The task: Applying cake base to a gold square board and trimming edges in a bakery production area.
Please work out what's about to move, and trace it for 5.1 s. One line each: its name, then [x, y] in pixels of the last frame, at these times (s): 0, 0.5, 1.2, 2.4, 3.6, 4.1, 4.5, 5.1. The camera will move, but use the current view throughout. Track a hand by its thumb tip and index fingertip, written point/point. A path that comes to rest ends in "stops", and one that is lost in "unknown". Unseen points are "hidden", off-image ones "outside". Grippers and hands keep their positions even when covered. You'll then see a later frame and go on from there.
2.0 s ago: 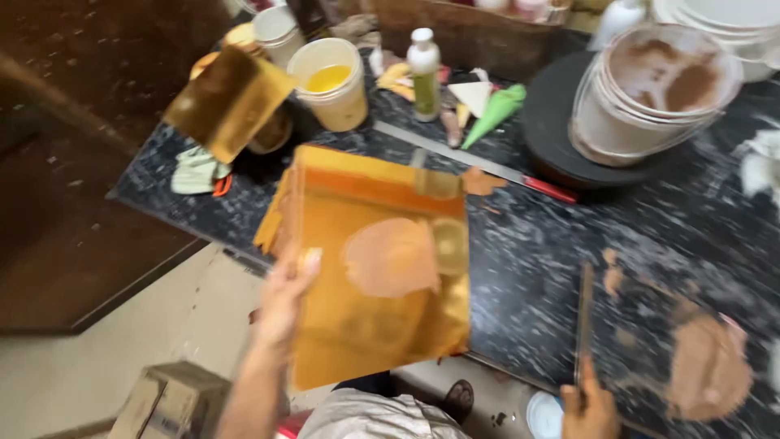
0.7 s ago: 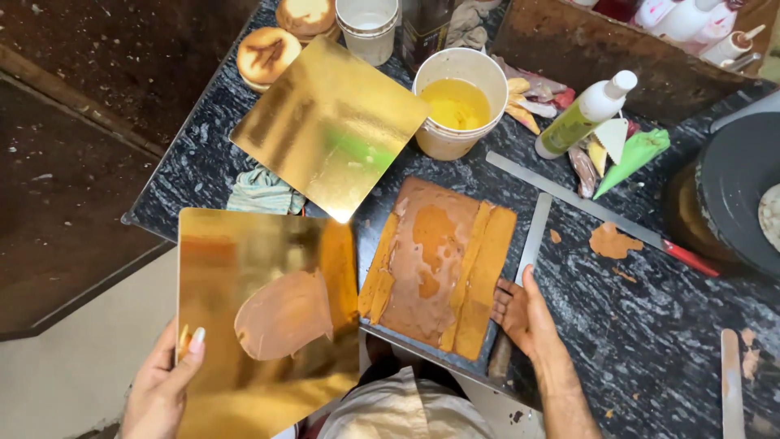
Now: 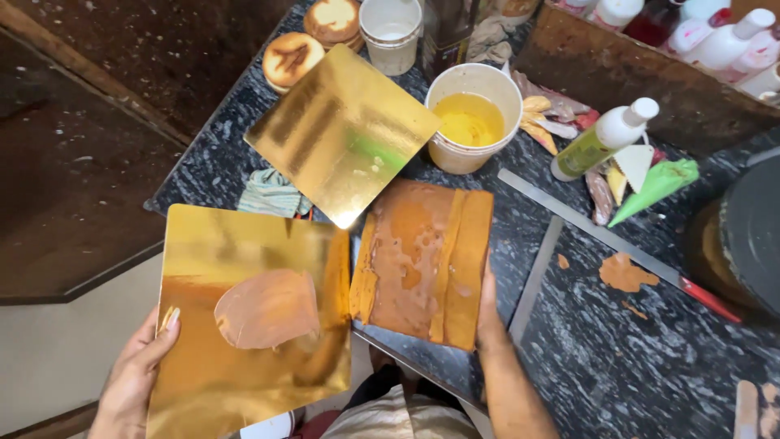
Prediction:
gold square cake board: [253, 317] [237, 359] [408, 316] [419, 261] [432, 311] [444, 307] [452, 303] [447, 309]
brown square layered sponge cake: [423, 263] [436, 286] [563, 370] [561, 341] [455, 317] [463, 316] [461, 307] [454, 313]
left hand: [172, 324]/[188, 299] [146, 397]/[151, 361] [376, 303]/[378, 271] [393, 340]/[377, 324] [353, 362]/[407, 337] [390, 329]/[364, 309] [413, 306]/[393, 261] [437, 267]/[432, 233]
right hand: [485, 268]/[475, 250] [494, 305]/[464, 300] [599, 314]/[558, 290] [535, 282]/[493, 280] [526, 314]/[544, 293] [508, 307]/[544, 282] [511, 313]/[543, 279] [483, 287]/[517, 253]

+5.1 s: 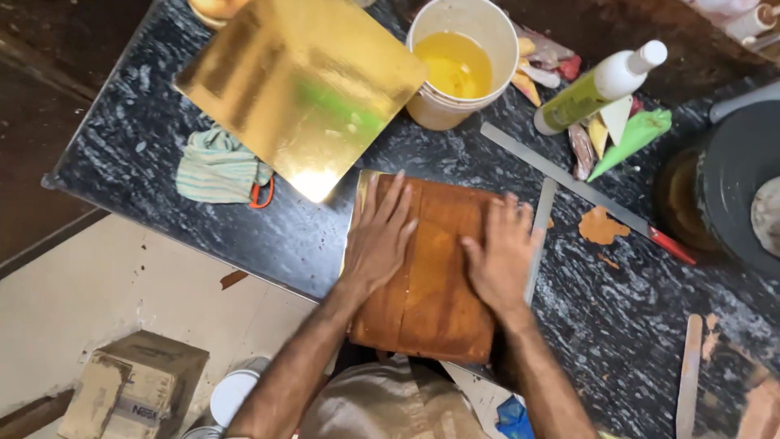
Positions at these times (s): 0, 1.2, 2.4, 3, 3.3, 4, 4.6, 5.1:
left hand: [415, 223]/[407, 185] [410, 286]/[412, 251] [403, 341]/[408, 291] [440, 364]/[425, 282] [487, 303]/[465, 241] [471, 285]/[455, 234] [399, 341]/[402, 274] [407, 353]/[411, 274]
right hand: [463, 238]/[498, 200] [406, 356]/[426, 286] [412, 363]/[432, 305] [478, 310]/[479, 310] [579, 328]/[605, 312] [482, 301]/[490, 276] [435, 357]/[446, 287] [428, 336]/[446, 282]

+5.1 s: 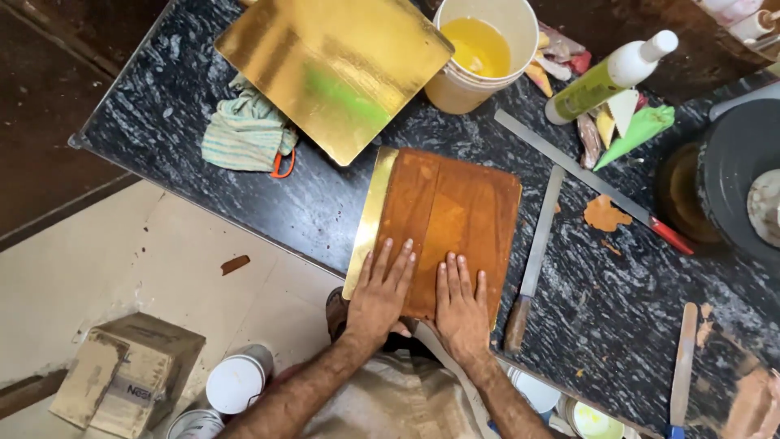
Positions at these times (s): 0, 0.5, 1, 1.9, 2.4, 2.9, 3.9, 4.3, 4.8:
long knife with wooden handle: [535, 259] [535, 259] [535, 259] [535, 259] [535, 259] [535, 259] [507, 273] [506, 301] [474, 290]
left hand: [403, 332]/[412, 252] [408, 333]/[416, 235] [423, 217]/[429, 190] [421, 249]/[429, 217] [420, 324]/[417, 256] [403, 309]/[417, 257] [465, 304]/[449, 238] [466, 286]/[459, 228] [487, 242]/[480, 200]
right hand: [425, 318]/[445, 264] [433, 319]/[453, 261] [438, 227]/[449, 193] [433, 241]/[437, 208] [448, 255]/[442, 240] [430, 251]/[433, 245] [487, 332]/[521, 311] [491, 362]/[496, 361] [462, 351]/[476, 348]

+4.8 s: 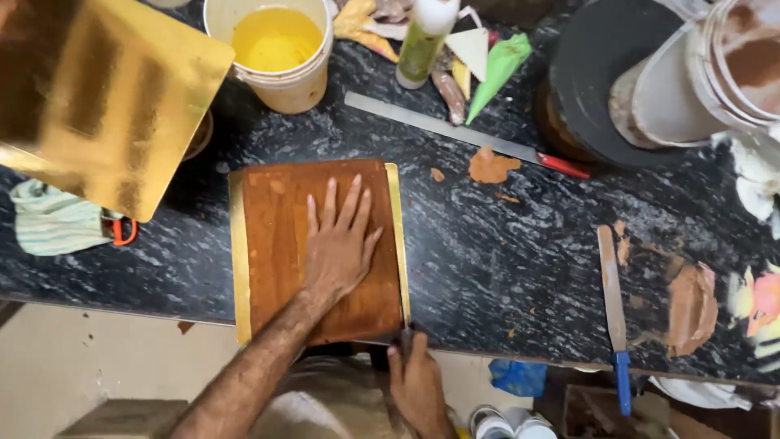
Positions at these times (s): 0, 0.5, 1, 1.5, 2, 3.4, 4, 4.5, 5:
long knife with wooden handle: [401, 280] [397, 255] [393, 236] [392, 259] [396, 263] [389, 280] [470, 250] stops
long strip of cake trimming: hidden hidden hidden hidden [398, 207] [412, 231] [487, 207] [493, 212] [493, 212]
left hand: [384, 233]/[365, 191] [384, 197]/[381, 165] [384, 200]/[382, 166] [384, 202]/[378, 171] [391, 268]/[390, 233] [393, 282]/[396, 248] [388, 276]/[381, 241] [274, 216]/[230, 202] [341, 174]/[282, 149]
right hand: [394, 349]/[410, 341] [388, 312]/[405, 315] [389, 301]/[406, 304] [390, 321]/[407, 320] [388, 322]/[407, 322] [382, 363]/[397, 361] [439, 341]/[460, 322] [416, 342]/[432, 316] [412, 318]/[444, 293]

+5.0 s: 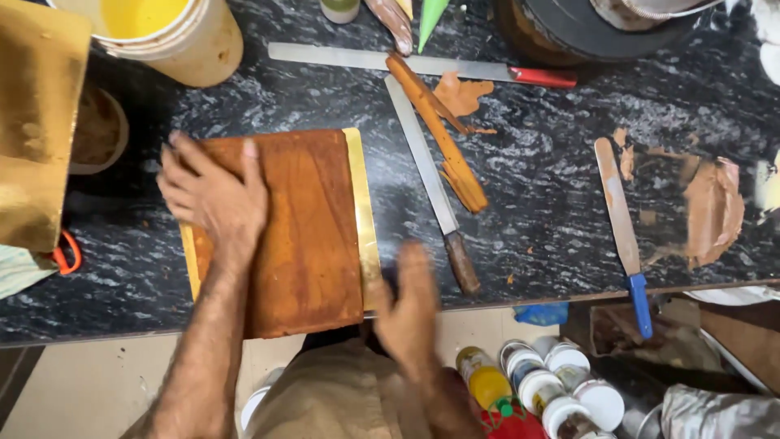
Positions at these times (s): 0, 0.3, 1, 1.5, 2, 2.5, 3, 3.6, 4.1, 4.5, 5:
gold square cake board: [275, 232] [278, 232] [278, 232] [278, 232] [275, 242] [260, 224] [256, 231] stops
brown square layered sponge cake: [275, 232] [274, 232] [274, 232] [274, 232] [273, 243] [256, 227] [251, 233] stops
long knife with wooden handle: [433, 187] [427, 202] [361, 263] [361, 255] [439, 217] [443, 207] [382, 235] [370, 233] [371, 232] [366, 217] [367, 234]
thin sliver of cake trimming: hidden hidden hidden [352, 146] [425, 122] stops
left hand: [253, 145]/[176, 133] [350, 186]/[338, 147] [343, 179]/[338, 143] [343, 174]/[337, 139] [229, 180]/[190, 190] [315, 156]/[283, 119] [339, 184]/[323, 146] [334, 182]/[320, 145] [338, 182]/[326, 145] stops
right hand: [375, 284]/[405, 250] [434, 284]/[450, 252] [370, 329]/[385, 306] [365, 339]/[377, 333] [379, 292]/[382, 270] [426, 286]/[460, 260] [385, 308]/[398, 302] [382, 313]/[398, 309] [381, 312]/[398, 307] [374, 297]/[393, 292] [380, 303]/[399, 287]

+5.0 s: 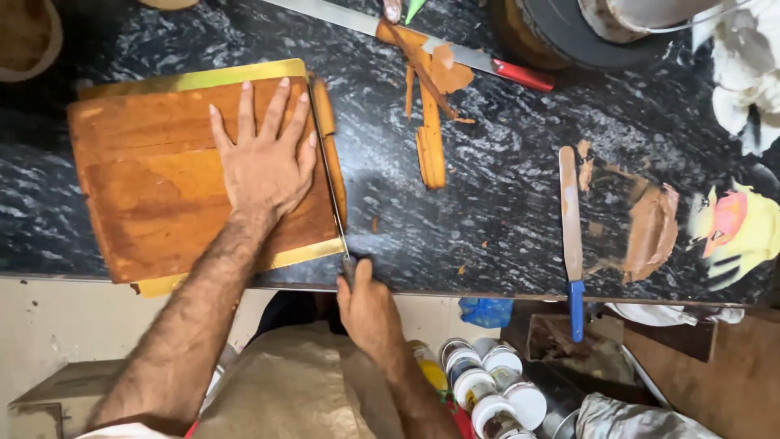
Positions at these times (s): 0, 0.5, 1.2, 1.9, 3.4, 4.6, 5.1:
gold square cake board: [211, 177] [211, 177] [196, 187] [256, 185] [227, 170] stops
brown square layered sponge cake: [205, 178] [205, 178] [189, 192] [255, 183] [219, 171] stops
long knife with wooden handle: [334, 201] [360, 224] [426, 150] [426, 150] [360, 193] [338, 154] [344, 195]
tapered strip of cake trimming: [331, 149] [352, 136] [391, 112] stops
left hand: [312, 138]/[303, 96] [312, 138]/[300, 95] [167, 250]/[90, 270] [217, 187]/[132, 137] [309, 96]/[291, 48] [309, 100]/[293, 56] [324, 171]/[311, 129]
right hand: [340, 274]/[360, 260] [359, 303]/[378, 295] [324, 161]/[338, 150] [352, 191]/[380, 153] [367, 267]/[383, 262] [346, 227]/[366, 226] [352, 268]/[372, 261]

